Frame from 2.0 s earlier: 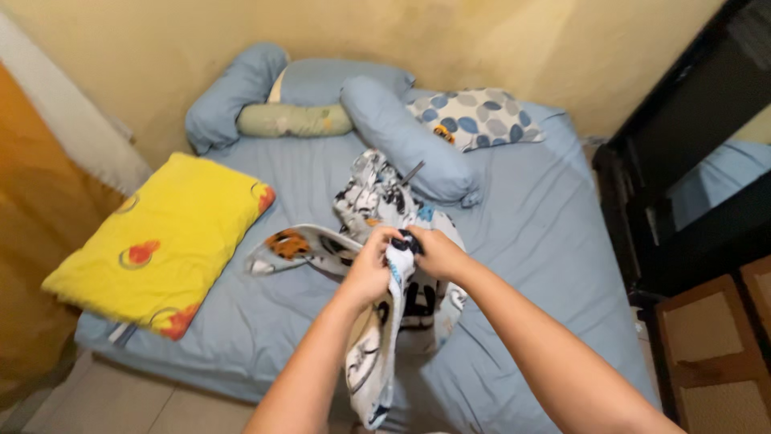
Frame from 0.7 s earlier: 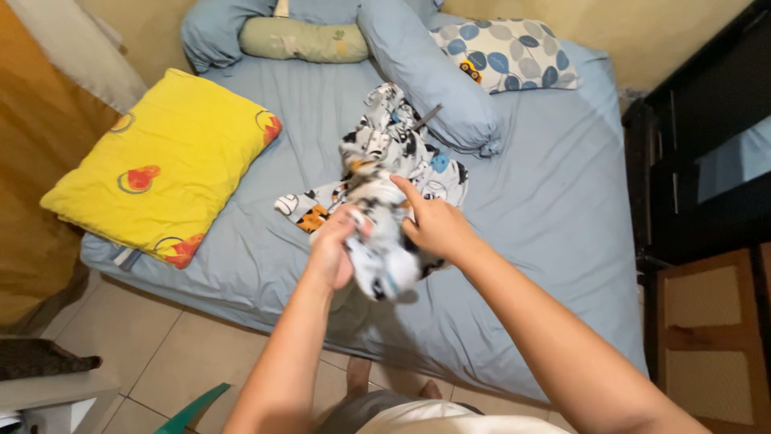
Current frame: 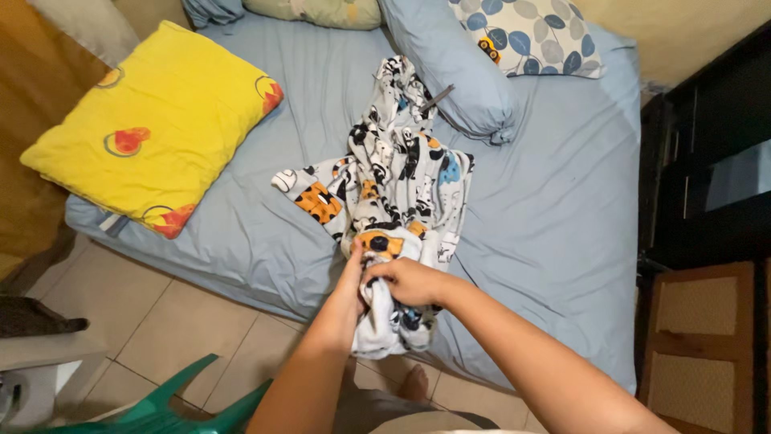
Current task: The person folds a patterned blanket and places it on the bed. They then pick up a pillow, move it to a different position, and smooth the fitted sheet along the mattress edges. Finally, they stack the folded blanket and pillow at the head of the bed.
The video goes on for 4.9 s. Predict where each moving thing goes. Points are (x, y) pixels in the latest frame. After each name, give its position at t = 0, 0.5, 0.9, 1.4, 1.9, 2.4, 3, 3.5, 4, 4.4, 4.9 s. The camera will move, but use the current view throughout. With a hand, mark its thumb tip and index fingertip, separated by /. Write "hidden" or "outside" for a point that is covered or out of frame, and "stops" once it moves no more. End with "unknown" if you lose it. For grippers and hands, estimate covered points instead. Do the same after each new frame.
grey cat-patterned blanket: (392, 211) (391, 209) (391, 205) (404, 230) (406, 217) (401, 220) (396, 216) (409, 232) (403, 234) stops
left hand: (357, 244)/(381, 251) (391, 263)/(389, 249) (368, 253)/(378, 265) (383, 198)/(390, 181) (382, 246)/(401, 233) (351, 238)/(374, 247) (312, 185)/(313, 184) (436, 209)/(436, 205) (386, 207)/(391, 201) (385, 210)/(391, 221) (374, 229)/(379, 228)
right hand: (383, 288)/(363, 287) (401, 256)/(410, 246) (394, 281)/(398, 290) (441, 226)/(412, 209) (445, 239)/(433, 229) (385, 229)/(379, 239) (399, 262)/(394, 269) (439, 218)/(434, 195) (428, 256)/(418, 243) (428, 256)/(402, 248) (391, 236)/(394, 225)

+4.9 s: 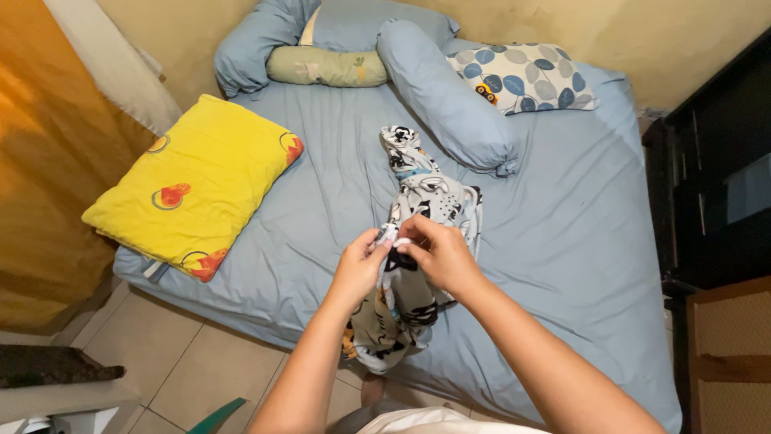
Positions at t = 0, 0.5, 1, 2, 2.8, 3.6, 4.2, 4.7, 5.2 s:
grey cat-patterned blanket: (410, 247) (410, 257) (392, 264) (353, 302) (358, 296) (358, 283) (358, 278) (358, 280) (354, 285)
left hand: (387, 244)/(391, 243) (357, 255)/(358, 244) (293, 331)/(291, 319) (156, 398)/(155, 381) (143, 360)/(154, 348) (132, 366)/(139, 353) (125, 389)/(132, 379) (113, 404)/(122, 393) (95, 419)/(104, 408)
right hand: (401, 245)/(403, 235) (377, 264)/(373, 247) (409, 276)/(411, 270) (407, 233)/(408, 234) (418, 237)/(416, 240) (391, 258)/(383, 247) (394, 261)/(391, 261) (408, 232)/(398, 229) (401, 268)/(387, 267)

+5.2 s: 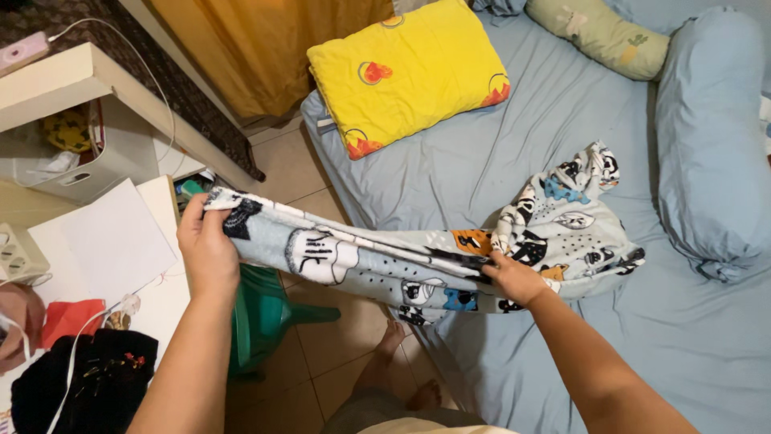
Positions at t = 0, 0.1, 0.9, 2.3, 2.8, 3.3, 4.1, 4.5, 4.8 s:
grey cat-patterned blanket: (446, 263) (443, 263) (442, 243) (536, 282) (540, 291) (597, 254) (539, 273) (536, 278) (535, 288)
left hand: (223, 207)/(231, 204) (219, 208)/(228, 205) (327, 123)/(338, 111) (464, 204)/(465, 201) (484, 208)/(482, 197) (641, 68)/(642, 74) (580, 66)/(578, 70) (502, 128)/(492, 136) (551, 93)/(545, 96)
right hand: (494, 281)/(483, 270) (489, 287)/(483, 267) (583, 210)/(573, 214) (603, 352)/(586, 357) (596, 325)/(589, 326) outside outside (750, 416)/(754, 393) (769, 404)/outside

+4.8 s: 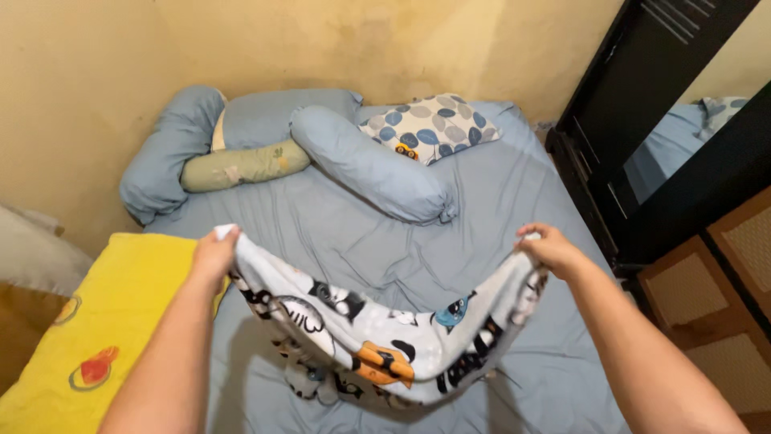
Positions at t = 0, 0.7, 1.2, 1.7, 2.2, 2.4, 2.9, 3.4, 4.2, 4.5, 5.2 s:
grey cat-patterned blanket: (383, 340) (410, 178) (401, 359) (412, 359) (396, 310) (383, 297) (385, 290) (379, 285) (366, 321) (381, 342) (397, 347)
left hand: (237, 228)/(238, 231) (223, 160)/(226, 186) (254, 353)/(248, 369) (276, 416)/(278, 413) (253, 338)/(253, 335) (259, 312)/(262, 310) (317, 272)/(326, 260) (295, 270)/(297, 266) (295, 285)/(295, 277) (326, 292)/(319, 312) (361, 279)/(359, 279)
right hand: (518, 245)/(519, 236) (575, 184)/(585, 167) (576, 342)/(585, 344) (353, 336)/(344, 328) (307, 314)/(307, 312) (286, 331)/(283, 312) (308, 290)/(304, 286) (304, 296)/(304, 290) (307, 287)/(306, 279) (338, 300)/(334, 295) (387, 290)/(384, 286)

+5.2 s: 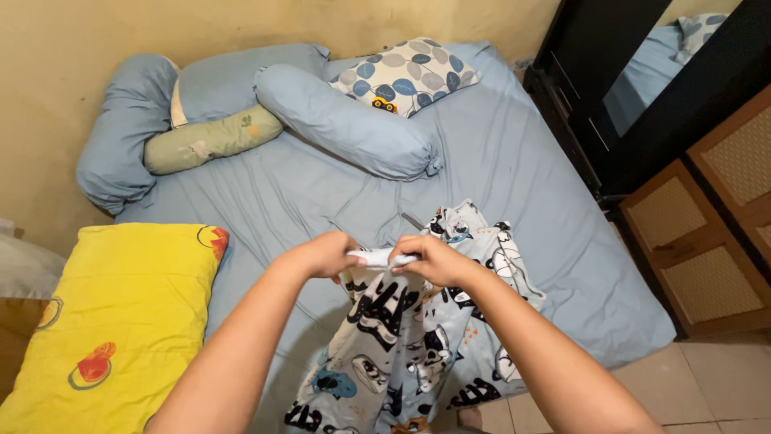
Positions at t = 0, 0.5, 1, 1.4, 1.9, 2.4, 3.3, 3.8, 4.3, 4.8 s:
grey cat-patterned blanket: (412, 325) (415, 325) (413, 326) (417, 324) (481, 319) (536, 316) (502, 282) (468, 233) (393, 219) (377, 231)
left hand: (365, 262)/(362, 262) (385, 254)/(385, 246) (387, 269)/(382, 264) (397, 250)/(406, 234) (485, 256)/(491, 249) (572, 228)/(587, 224) (447, 185)/(450, 169) (391, 174)/(383, 163) (287, 163)/(277, 148) (187, 198)/(182, 184)
right hand: (396, 272)/(392, 268) (409, 272)/(402, 266) (398, 286)/(396, 281) (411, 263)/(406, 259) (535, 235)/(535, 229) (605, 253)/(607, 245) (611, 202)/(611, 194) (629, 111)/(616, 102) (596, 73)/(611, 46) (652, 125)/(670, 117)

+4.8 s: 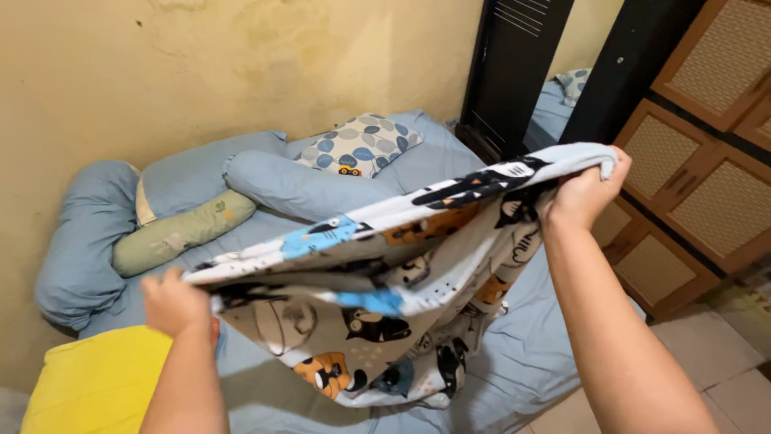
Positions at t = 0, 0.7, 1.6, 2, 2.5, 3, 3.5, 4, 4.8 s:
grey cat-patterned blanket: (385, 283) (405, 187) (362, 340) (367, 353) (366, 338) (368, 328) (359, 315) (389, 283) (389, 260)
left hand: (190, 287)/(184, 274) (110, 100)/(81, 60) (115, 412)/(122, 410) (194, 365)/(206, 358) (252, 338)/(251, 330) (269, 428)/outside (291, 372)/(287, 369) (350, 285)/(320, 241) (272, 233)/(276, 211)
right hand: (591, 158)/(603, 150) (617, 24)/(631, 3) (528, 289)/(527, 297) (506, 287)/(510, 290) (454, 275)/(452, 265) (314, 359)/(304, 349) (317, 370)/(305, 351) (377, 246)/(361, 225) (466, 170)/(454, 151)

